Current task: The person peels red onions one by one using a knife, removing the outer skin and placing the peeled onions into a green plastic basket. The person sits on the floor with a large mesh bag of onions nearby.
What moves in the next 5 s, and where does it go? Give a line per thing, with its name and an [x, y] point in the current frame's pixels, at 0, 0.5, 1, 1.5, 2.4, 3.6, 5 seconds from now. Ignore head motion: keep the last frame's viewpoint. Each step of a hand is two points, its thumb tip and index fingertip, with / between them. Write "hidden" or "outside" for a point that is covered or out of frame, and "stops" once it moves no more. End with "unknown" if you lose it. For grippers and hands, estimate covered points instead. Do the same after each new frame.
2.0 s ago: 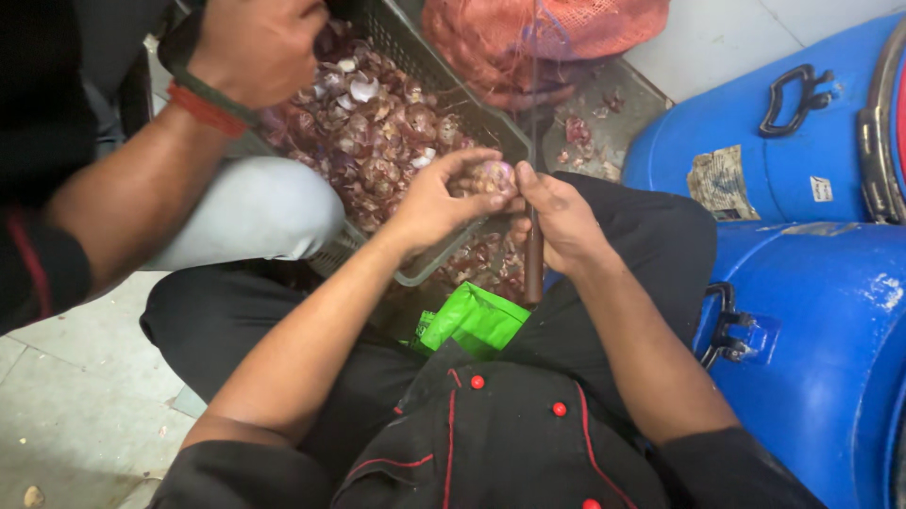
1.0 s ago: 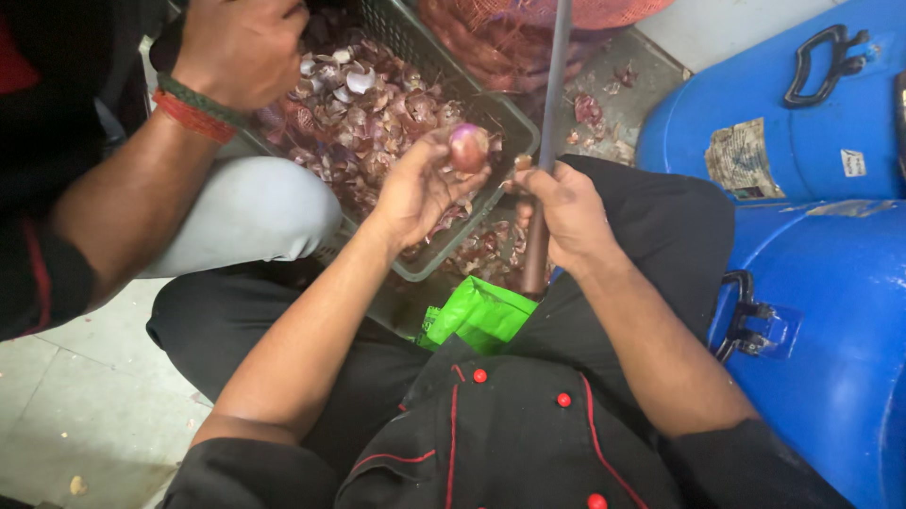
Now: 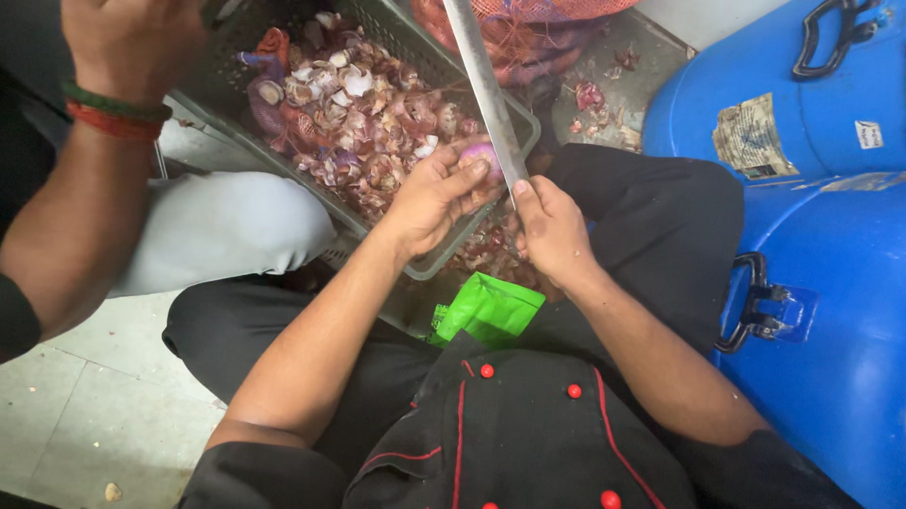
long knife with brown handle: [494, 116] [486, 124] [520, 126] [527, 102] [513, 87] [538, 95] [506, 106]
small red onion: [480, 161] [482, 164] [475, 161] [471, 158] [460, 140] [461, 151] [459, 171]
left hand: [478, 164]/[486, 145] [490, 169]/[496, 152] [450, 147]/[479, 134] [449, 148]/[467, 127] [466, 165]/[443, 114] [457, 164]/[455, 126] [434, 145]/[459, 146]
right hand: [519, 184]/[512, 210] [512, 198]/[511, 220] [530, 171]/[516, 195] [498, 165]/[508, 151] [509, 136]/[513, 150] [514, 163]/[524, 146] [499, 185]/[506, 157]

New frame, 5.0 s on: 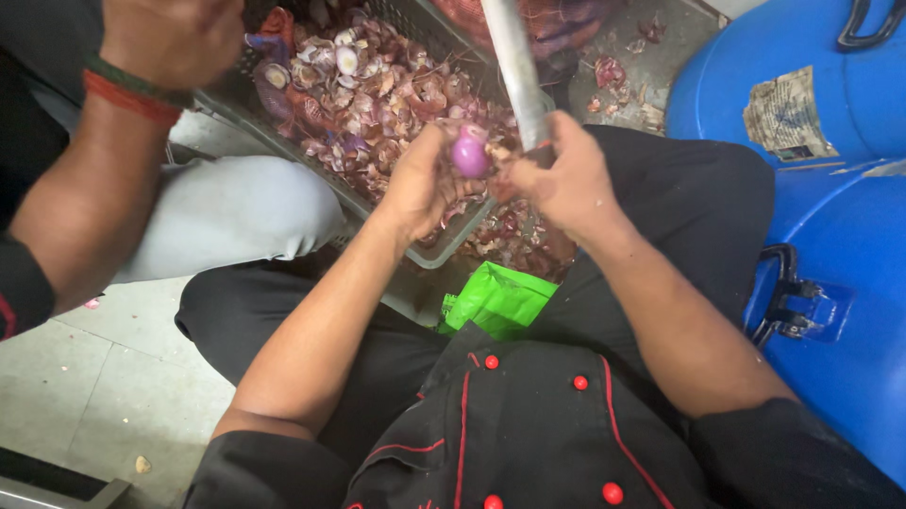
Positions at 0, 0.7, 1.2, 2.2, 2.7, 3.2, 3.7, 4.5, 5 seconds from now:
long knife with brown handle: [520, 82] [528, 132] [508, 142] [481, 144] [549, 173] [554, 104] [549, 107] [548, 108] [452, 142]
small red onion: [470, 153] [462, 159] [481, 172] [463, 132] [492, 135] [502, 141] [525, 171] [525, 188] [509, 230]
left hand: [445, 126]/[470, 126] [449, 110]/[488, 146] [472, 127]/[510, 144] [438, 112]/[472, 103] [477, 127]/[490, 97] [502, 171]/[504, 104] [515, 210]/[534, 137] [502, 174]/[538, 177] [529, 185]/[527, 199]
right hand: [512, 166]/[519, 137] [546, 210]/[532, 226] [531, 222]/[522, 248] [525, 231]/[509, 230] [545, 207]/[544, 154] [570, 187]/[572, 176] [568, 193]/[559, 201] [538, 215]/[550, 201] [516, 260]/[536, 206]

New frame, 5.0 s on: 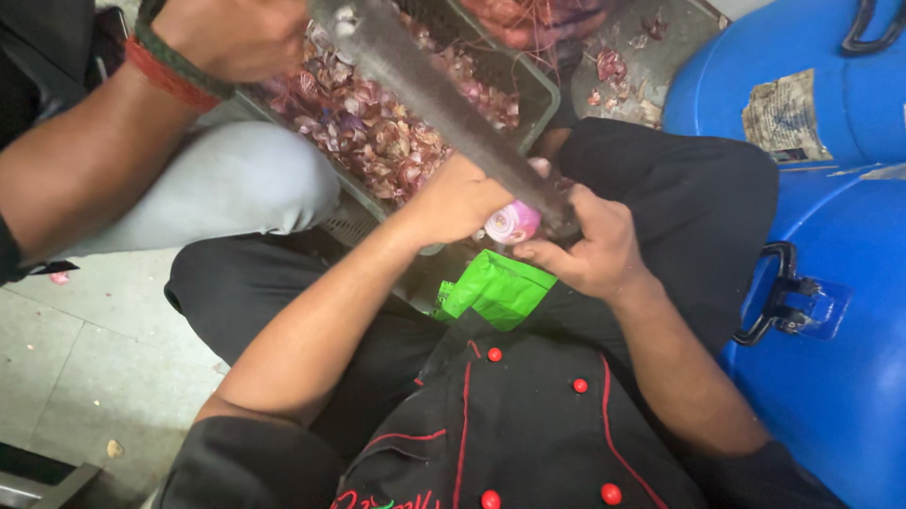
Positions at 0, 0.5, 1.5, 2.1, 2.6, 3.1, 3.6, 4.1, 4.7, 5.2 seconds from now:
long knife with brown handle: [460, 124] [440, 178] [496, 118] [625, 100] [659, 68] outside outside outside outside outside
small red onion: [512, 221] [512, 224] [532, 174] [511, 131] [504, 162] [491, 126] hidden hidden hidden hidden
orange mesh bag of onions: [535, 17] [535, 17] [535, 17] [535, 17] [535, 17] outside outside outside outside outside
left hand: [537, 175]/[532, 189] [541, 169]/[526, 217] [509, 135]/[538, 167] [516, 172]/[503, 95] [527, 192]/[525, 134] [512, 125]/[503, 127] outside outside outside [479, 67]/[471, 35]
right hand: [518, 251]/[542, 197] [514, 251]/[541, 223] [545, 192]/[563, 194] [589, 168]/[586, 170] [618, 144]/[625, 152] outside outside outside outside outside

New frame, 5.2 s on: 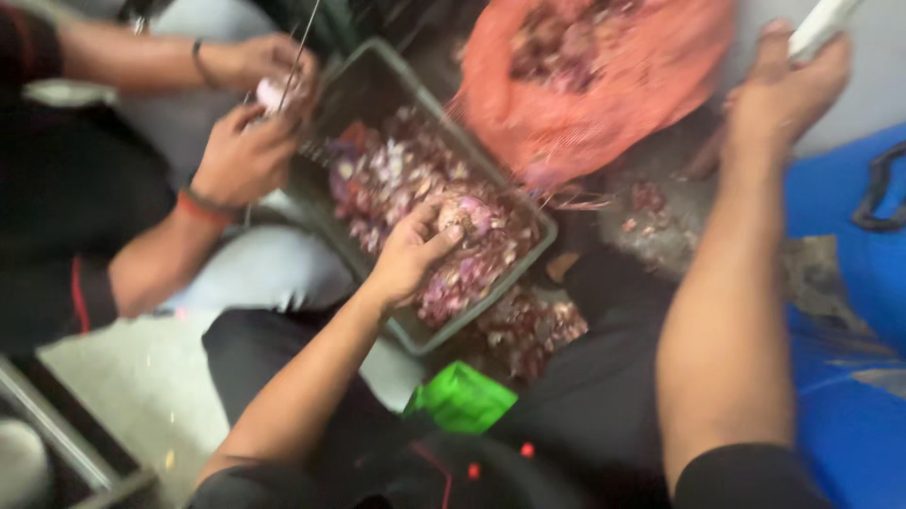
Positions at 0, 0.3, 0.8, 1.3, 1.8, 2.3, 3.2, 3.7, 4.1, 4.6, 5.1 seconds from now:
long knife with brown handle: [814, 31] [777, 35] [572, 242] [490, 265] [488, 286] [497, 285] [479, 219] [462, 198] [444, 214] [436, 220] [457, 215]
round red onion: [464, 218] [454, 254] [450, 267] [465, 293] [458, 279] [503, 310] [432, 254] [449, 266] [450, 271] stops
orange mesh bag of onions: [595, 68] [558, 91] [396, 154] stops
left hand: [455, 228]/[459, 197] [429, 246]/[446, 234] [445, 269]/[462, 244] [462, 304]/[486, 270] [458, 289]/[475, 262] [504, 311]/[518, 302] [400, 245]/[431, 221] [437, 272]/[437, 237] [449, 287]/[455, 246] [464, 295]/[451, 257] [466, 292]/[446, 260]
right hand: [773, 37]/[797, 40] [748, 48]/[762, 51] [565, 326]/[553, 336] [499, 340]/[500, 360] [496, 352]/[494, 374] [506, 332]/[496, 336] [523, 263]/[485, 283] [453, 298]/[485, 271] [450, 305]/[468, 287] [454, 311]/[469, 279] [472, 300]/[485, 287]

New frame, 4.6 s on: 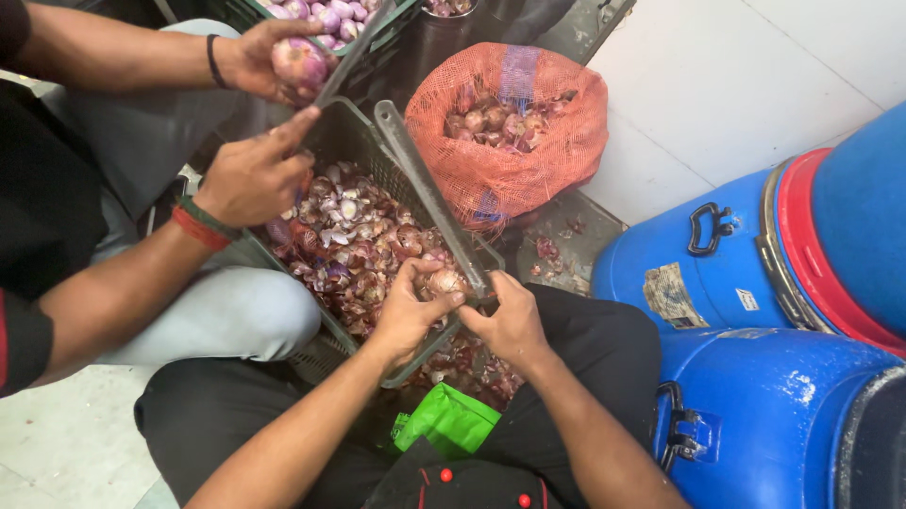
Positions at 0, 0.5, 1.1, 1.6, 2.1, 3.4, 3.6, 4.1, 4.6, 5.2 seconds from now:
long knife with brown handle: [446, 226] [453, 228] [491, 222] [486, 227] [461, 225] [510, 228] [504, 233] [520, 237] [527, 229] [469, 267]
round red onion: [443, 286] [446, 283] [453, 281] [459, 288] [461, 287] [430, 254] [441, 259] [456, 274] [457, 279] [435, 285]
left hand: [461, 298]/[442, 268] [461, 297]/[438, 271] [460, 309]/[456, 258] [458, 302]/[458, 264] [475, 308]/[441, 237] [420, 257]/[422, 239] [441, 268]/[433, 248] [444, 272]/[444, 263] [434, 271]/[454, 262] [429, 249]/[456, 272]
right hand: [461, 307]/[473, 279] [468, 303]/[476, 292] [471, 301]/[484, 271] [478, 305]/[492, 278] [474, 313]/[491, 278] [483, 283]/[493, 273] [461, 293]/[488, 266] [487, 281]/[496, 266] [483, 268]/[498, 268] [485, 326]/[466, 344]

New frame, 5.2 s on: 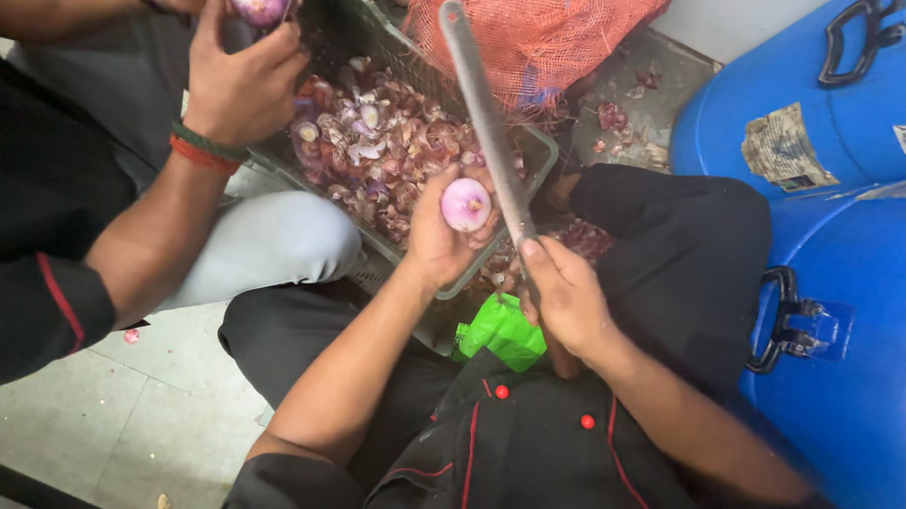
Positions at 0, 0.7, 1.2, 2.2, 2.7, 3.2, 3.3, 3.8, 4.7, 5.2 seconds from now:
long knife with brown handle: [503, 177] [463, 192] [557, 134] outside outside outside outside outside [711, 1] outside
round red onion: [466, 205] [508, 221] [456, 180] [531, 234] [583, 36] hidden hidden hidden hidden hidden
orange mesh bag of onions: [535, 35] [535, 35] [535, 35] outside outside outside outside outside [611, 1] [522, 26]
left hand: [452, 163]/[488, 186] [498, 187]/[524, 208] [418, 149]/[464, 166] [536, 214]/[535, 216] [589, 27]/[584, 24] unknown
right hand: [530, 244]/[513, 266] [505, 257]/[492, 280] [564, 189]/[567, 221] outside outside outside outside outside outside outside

